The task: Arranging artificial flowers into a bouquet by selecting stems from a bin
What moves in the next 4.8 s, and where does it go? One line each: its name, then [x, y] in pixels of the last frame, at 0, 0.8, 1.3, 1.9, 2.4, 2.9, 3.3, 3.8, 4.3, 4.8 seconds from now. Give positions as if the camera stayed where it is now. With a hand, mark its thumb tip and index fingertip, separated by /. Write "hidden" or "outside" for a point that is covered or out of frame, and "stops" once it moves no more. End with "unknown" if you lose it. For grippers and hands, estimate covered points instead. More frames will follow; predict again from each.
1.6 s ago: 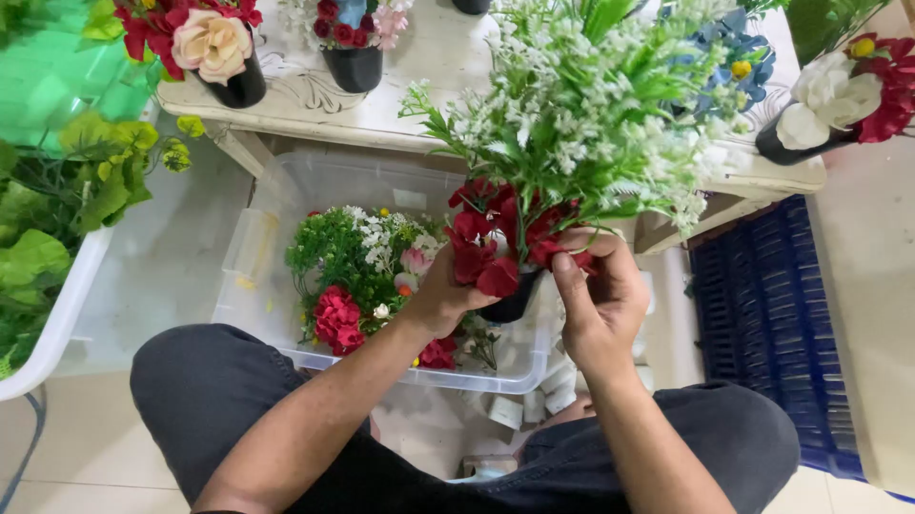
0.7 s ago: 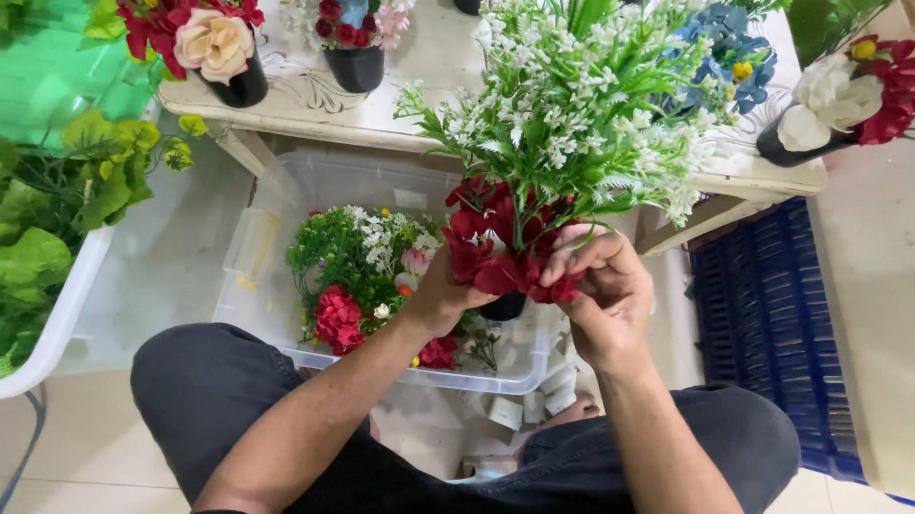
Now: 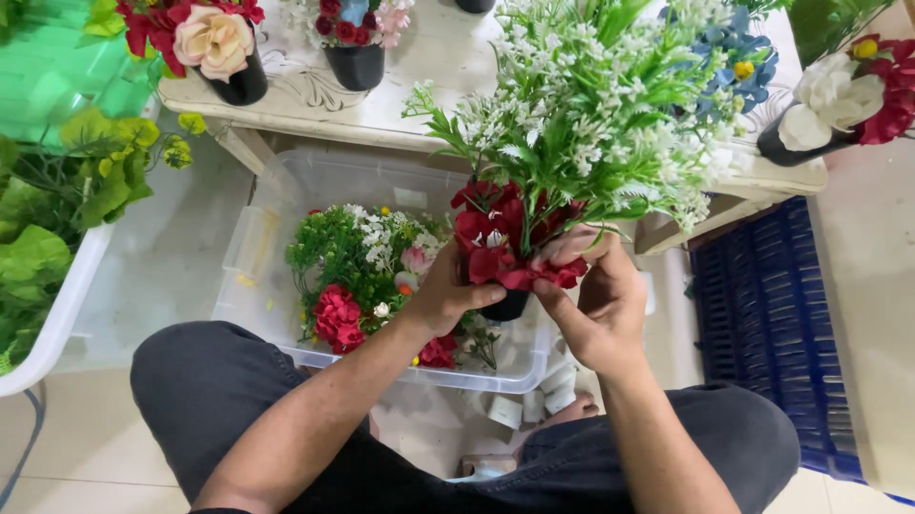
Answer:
black pot of red flowers and white-blossomed greenery: [550, 160] [547, 163] [521, 164] [504, 160] [511, 158] [529, 161] [521, 159] [528, 160] stops
left hand: [506, 299]/[503, 244] [490, 296]/[493, 249] [498, 304]/[483, 284] [502, 296]/[494, 260] [510, 288]/[493, 252] [513, 294]/[488, 261] [511, 289]/[488, 258] [511, 294]/[493, 268] stops
right hand: [530, 276]/[554, 267] [522, 286]/[526, 274] [553, 260]/[570, 235] [531, 282]/[556, 246] [528, 279]/[522, 289] [503, 281]/[516, 246] [537, 273]/[513, 290] [527, 279]/[511, 291] [542, 287]/[559, 263] [522, 278]/[513, 282]

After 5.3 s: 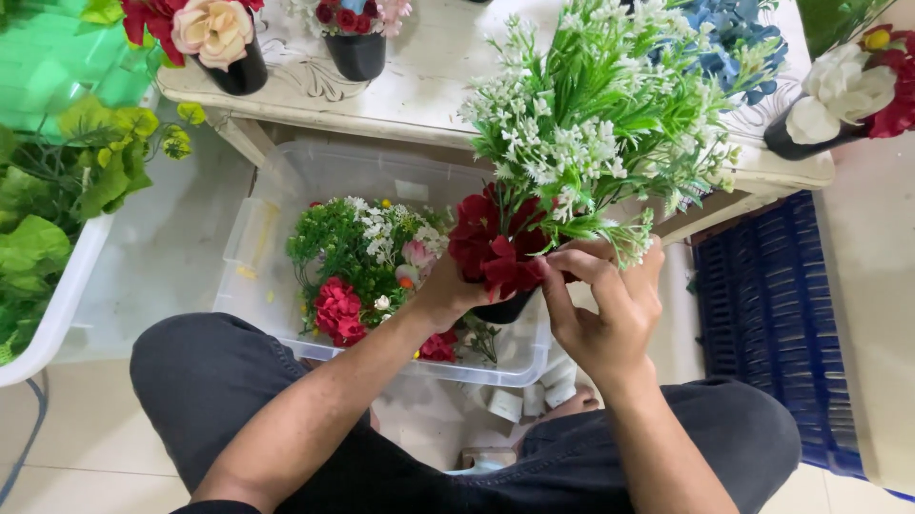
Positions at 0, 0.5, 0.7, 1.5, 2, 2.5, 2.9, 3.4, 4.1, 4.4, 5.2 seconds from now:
black pot of red flowers and white-blossomed greenery: [555, 160] [524, 154] [519, 153] [520, 147] [510, 145] [513, 148] [525, 148] [526, 152] [502, 148] stops
left hand: [511, 296]/[497, 275] [507, 282]/[482, 263] [510, 280]/[479, 259] [507, 277]/[474, 263] [502, 269]/[475, 254] [505, 272]/[483, 246] [507, 273]/[490, 248] [508, 276]/[485, 255] [497, 292]/[501, 256] [492, 294]/[494, 263] [488, 294]/[495, 264]
right hand: [545, 254]/[546, 262] [533, 273]/[535, 258] [537, 266]/[525, 273] [551, 267]/[562, 275] [546, 284]/[555, 296] [528, 294]/[542, 302] [529, 276]/[541, 273] [577, 250]/[577, 247] [558, 254]/[560, 236] [558, 259]/[552, 263] [551, 275]/[571, 280]

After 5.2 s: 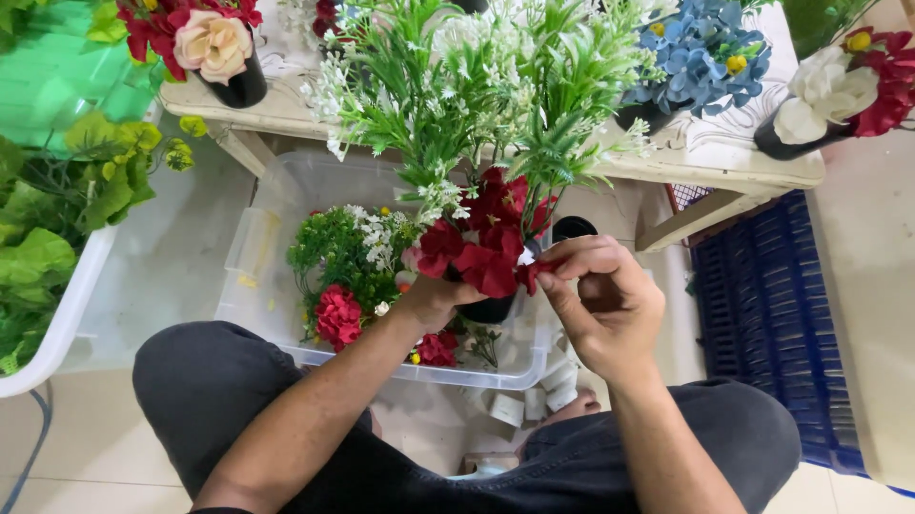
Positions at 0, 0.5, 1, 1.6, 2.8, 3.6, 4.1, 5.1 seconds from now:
black pot of red flowers and white-blossomed greenery: [490, 157] [496, 158] [498, 157] [492, 156] [483, 150] [499, 155] [520, 157] [540, 153]
left hand: [482, 297]/[490, 267] [489, 298]/[490, 275] [492, 298]/[490, 270] [486, 296]/[492, 253] [484, 288]/[487, 255] [495, 294]/[497, 258] [501, 287]/[487, 255] [517, 285]/[468, 209]
right hand: [542, 277]/[562, 281] [564, 271]/[566, 275] [545, 274]/[561, 280] [553, 263]/[576, 274] [552, 265]/[570, 267] [550, 275]/[582, 269] [576, 254]/[615, 241] [564, 248]/[567, 249]

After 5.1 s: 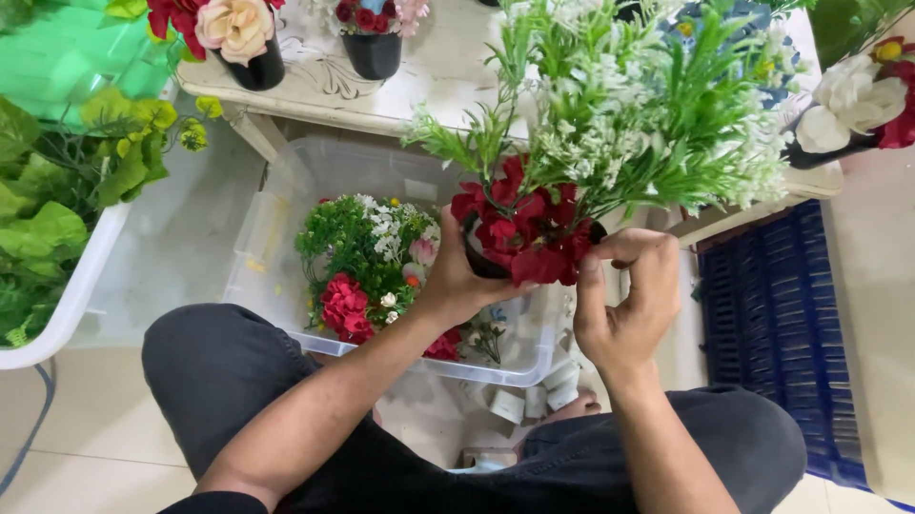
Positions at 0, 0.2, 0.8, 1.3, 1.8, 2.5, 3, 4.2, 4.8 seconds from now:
black pot of red flowers and white-blossomed greenery: [569, 154] [572, 158] [582, 168] [573, 161] [558, 148] [525, 142] [534, 142] [510, 152] [505, 156]
left hand: [538, 287]/[491, 207] [520, 286]/[489, 218] [521, 297]/[494, 242] [528, 287]/[494, 220] [535, 290]/[506, 224] [551, 296]/[498, 206] [538, 291]/[485, 195] [509, 254]/[496, 230] [515, 257]/[503, 231]
right hand: [592, 251]/[594, 252] [570, 259]/[570, 249] [512, 277]/[532, 256] [529, 278]/[545, 253] [561, 257]/[548, 242] [559, 257]/[583, 238] [522, 281]/[520, 232] [510, 288]/[519, 232] [496, 291]/[506, 239]

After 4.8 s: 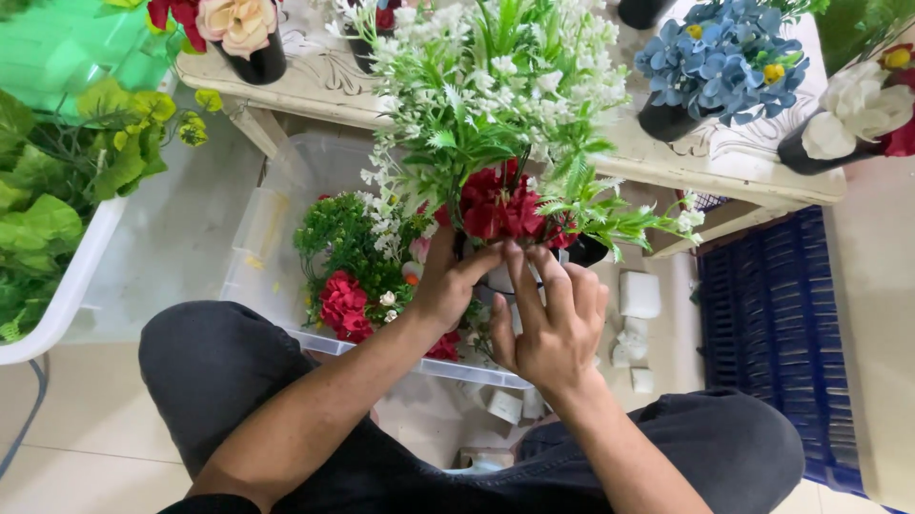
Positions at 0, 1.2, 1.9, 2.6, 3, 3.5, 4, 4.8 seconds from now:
black pot of red flowers and white-blossomed greenery: [508, 154] [499, 154] [513, 180] [510, 180] [505, 173] [513, 160] [519, 136] [521, 137]
left hand: [516, 258]/[505, 231] [493, 252]/[487, 218] [506, 281]/[521, 244] [486, 283]/[495, 242] [501, 285]/[512, 240] [503, 312]/[502, 236] [536, 290]/[509, 217] [536, 275]/[503, 205]
right hand: [495, 296]/[506, 242] [509, 305]/[523, 260] [549, 265]/[568, 234] [576, 264]/[574, 259] [559, 276]/[582, 243] [578, 255]/[600, 228] [532, 267]/[538, 242] [520, 264]/[523, 244]

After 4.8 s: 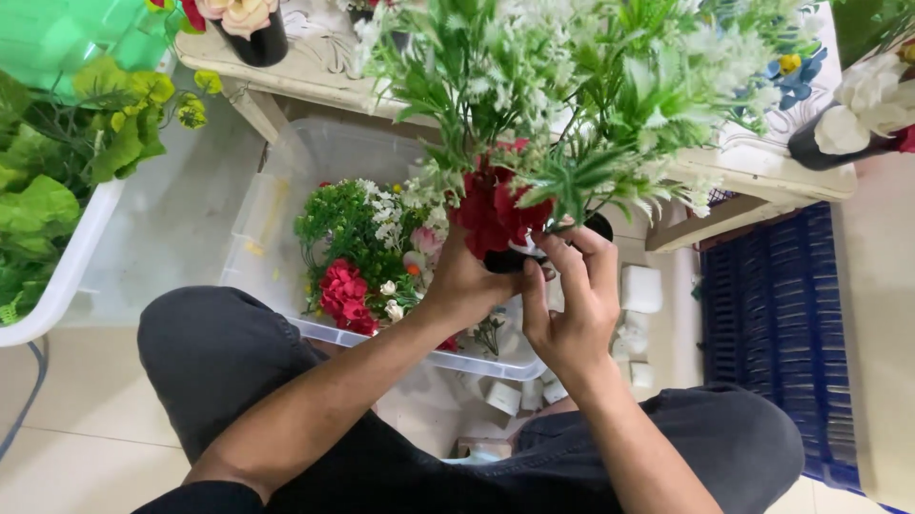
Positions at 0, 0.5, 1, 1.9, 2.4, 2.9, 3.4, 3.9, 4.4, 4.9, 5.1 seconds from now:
black pot of red flowers and white-blossomed greenery: [536, 128] [537, 125] [554, 138] [557, 144] [565, 146] [563, 147] [561, 149] [563, 153] [565, 152] [573, 150] [577, 153]
left hand: [546, 269]/[515, 197] [540, 288]/[525, 230] [550, 297]/[532, 220] [549, 303]/[542, 231] [552, 309]/[543, 233] [549, 313]/[542, 206] [545, 312]/[539, 216] [544, 310]/[532, 236] [552, 309]/[535, 248] [556, 314]/[547, 222] [554, 322]/[550, 223]
right hand: [532, 257]/[535, 237] [521, 263]/[567, 228] [520, 282]/[558, 235] [523, 272]/[572, 229] [520, 280]/[560, 243] [517, 282]/[556, 253] [525, 283]/[542, 258] [521, 280]/[529, 271] [523, 291]/[531, 281] [525, 289]/[549, 249] [523, 300]/[551, 245]

